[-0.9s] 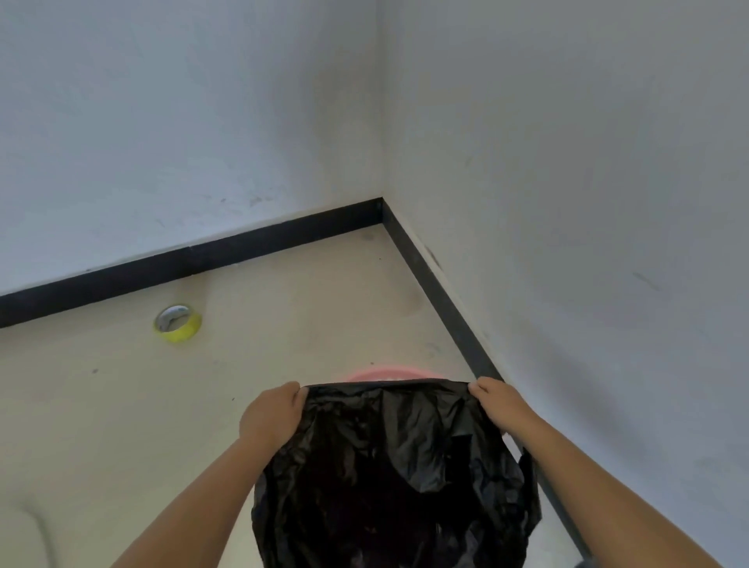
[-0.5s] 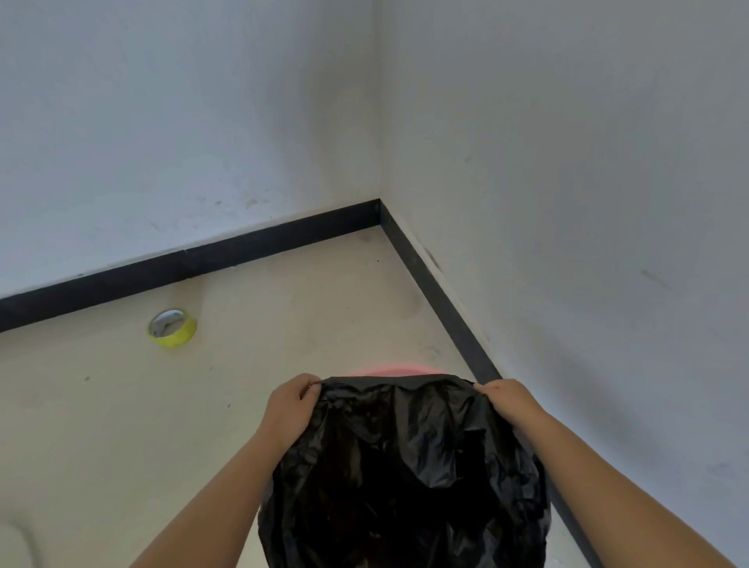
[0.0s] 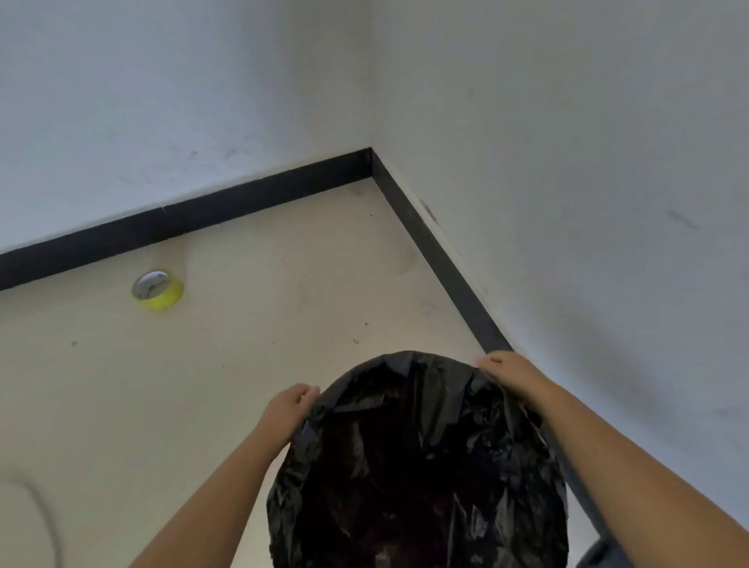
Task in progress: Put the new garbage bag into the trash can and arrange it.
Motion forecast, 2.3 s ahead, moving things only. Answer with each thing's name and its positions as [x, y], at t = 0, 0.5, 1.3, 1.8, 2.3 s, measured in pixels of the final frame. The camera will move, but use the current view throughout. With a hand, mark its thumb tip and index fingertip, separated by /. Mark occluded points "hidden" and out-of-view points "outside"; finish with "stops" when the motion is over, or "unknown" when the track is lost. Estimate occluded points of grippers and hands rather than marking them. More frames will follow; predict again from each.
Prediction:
black garbage bag: [418, 474] [402, 478] [376, 451] [383, 438] [423, 370]
pink trash can: [418, 474] [401, 480] [374, 453] [377, 444] [421, 373]
left hand: [312, 392]/[322, 410] [308, 387]/[309, 370] [294, 438]/[265, 385] [266, 451]/[260, 392] [365, 383]/[316, 348]
right hand: [474, 357]/[477, 375] [476, 365]/[491, 394] [364, 425]/[352, 415] [420, 496]/[418, 447] [496, 418]/[499, 385]

